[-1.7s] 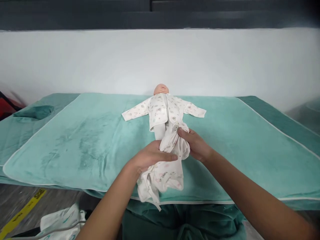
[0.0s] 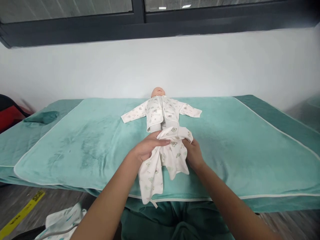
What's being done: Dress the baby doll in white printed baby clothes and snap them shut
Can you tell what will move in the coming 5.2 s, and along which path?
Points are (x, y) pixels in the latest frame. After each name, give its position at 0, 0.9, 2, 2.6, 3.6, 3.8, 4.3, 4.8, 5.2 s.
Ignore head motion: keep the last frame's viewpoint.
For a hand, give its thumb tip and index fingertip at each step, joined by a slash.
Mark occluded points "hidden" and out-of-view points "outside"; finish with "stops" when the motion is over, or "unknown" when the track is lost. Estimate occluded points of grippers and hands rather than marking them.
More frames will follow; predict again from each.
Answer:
white printed baby pants: (165, 157) (166, 136) (157, 135) (158, 138) (170, 150) (170, 154) (166, 156) (162, 148) (163, 150)
left hand: (174, 142)/(175, 135) (172, 117)/(172, 115) (151, 113)/(154, 114) (152, 115)/(155, 117) (162, 139)/(160, 141) (160, 150)/(158, 152) (154, 151)/(153, 153) (147, 133)/(145, 142) (150, 137)/(150, 141)

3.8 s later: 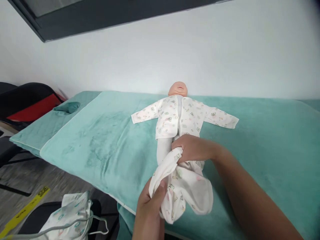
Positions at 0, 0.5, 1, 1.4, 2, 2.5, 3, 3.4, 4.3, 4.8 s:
white printed baby pants: (182, 181) (175, 180) (172, 168) (172, 170) (172, 171) (174, 168) (167, 162) (172, 155) (176, 158) (176, 158)
white printed baby shirt: (180, 116) (180, 116) (180, 116) (180, 116) (180, 116) (180, 116) (180, 116) (180, 116) (180, 111) (183, 109)
left hand: (167, 179)/(165, 174) (161, 174)/(159, 171) (155, 145)/(151, 155) (158, 150)/(158, 153) (157, 163)/(160, 151) (157, 165)/(159, 155) (155, 136)/(152, 135) (157, 131)/(157, 131) (171, 133)/(171, 126) (175, 127)/(172, 122)
right hand: (175, 162)/(182, 160) (171, 164)/(183, 158) (169, 162)/(171, 156) (170, 163)/(168, 153) (169, 157)/(170, 155) (168, 153)/(168, 154) (170, 156)/(170, 153) (172, 141)/(172, 145) (185, 129)/(185, 129) (187, 123)/(188, 125)

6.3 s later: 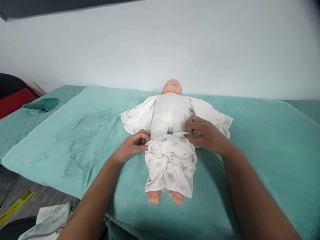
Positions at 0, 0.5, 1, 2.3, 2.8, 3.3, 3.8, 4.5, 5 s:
white printed baby pants: (170, 162) (172, 159) (173, 162) (174, 158) (175, 157) (177, 160) (177, 159) (171, 147) (171, 145)
left hand: (150, 148)/(148, 145) (151, 145)/(153, 145) (154, 153)/(154, 147) (156, 145)/(158, 138) (151, 146)/(152, 141) (156, 151)/(155, 141) (157, 150)/(154, 151) (151, 112)/(148, 115) (154, 107)/(150, 112)
right hand: (187, 136)/(193, 137) (183, 128)/(187, 111) (182, 133)/(187, 111) unknown

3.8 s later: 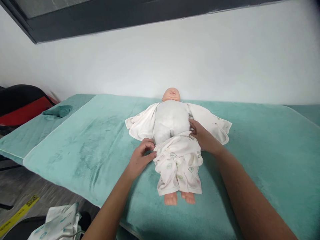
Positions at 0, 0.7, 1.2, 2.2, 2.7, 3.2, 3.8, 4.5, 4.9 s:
white printed baby pants: (178, 162) (172, 150) (172, 149) (172, 145) (172, 146) (172, 146) (174, 147) (171, 147) (170, 146)
baby doll: (173, 125) (172, 121) (172, 121) (170, 118) stops
left hand: (158, 152)/(155, 153) (154, 118)/(151, 120) (156, 113)/(153, 117) (154, 106)/(150, 111) (154, 112)/(153, 115) unknown
right hand: (187, 134)/(186, 119) (193, 126)/(188, 119) (189, 120)/(185, 116) (177, 99)/(179, 104) (181, 108)/(185, 113) (185, 118)/(185, 121) (186, 116)/(186, 116) (183, 122)/(179, 119) (180, 119)/(177, 115)

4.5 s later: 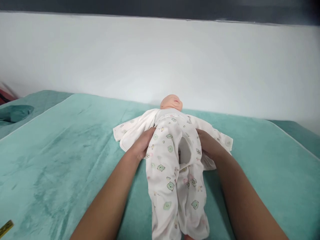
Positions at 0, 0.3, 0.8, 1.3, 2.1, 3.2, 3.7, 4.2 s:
white printed baby pants: (176, 172) (175, 171) (177, 171) (174, 171) (173, 168) (173, 165) (172, 166) (173, 168)
left hand: (163, 130)/(163, 134) (160, 130)/(160, 134) (164, 132)/(162, 134) (156, 129)/(156, 129) (156, 115)/(157, 117) (153, 109)/(153, 115) (154, 114)/(157, 114) (157, 139)/(158, 138)
right hand: (188, 138)/(181, 134) (185, 135)/(180, 129) (187, 133)/(183, 126) (186, 136)/(182, 129) (188, 124)/(185, 122) (186, 114)/(189, 119) (184, 115)/(184, 117) (187, 136)/(184, 135)

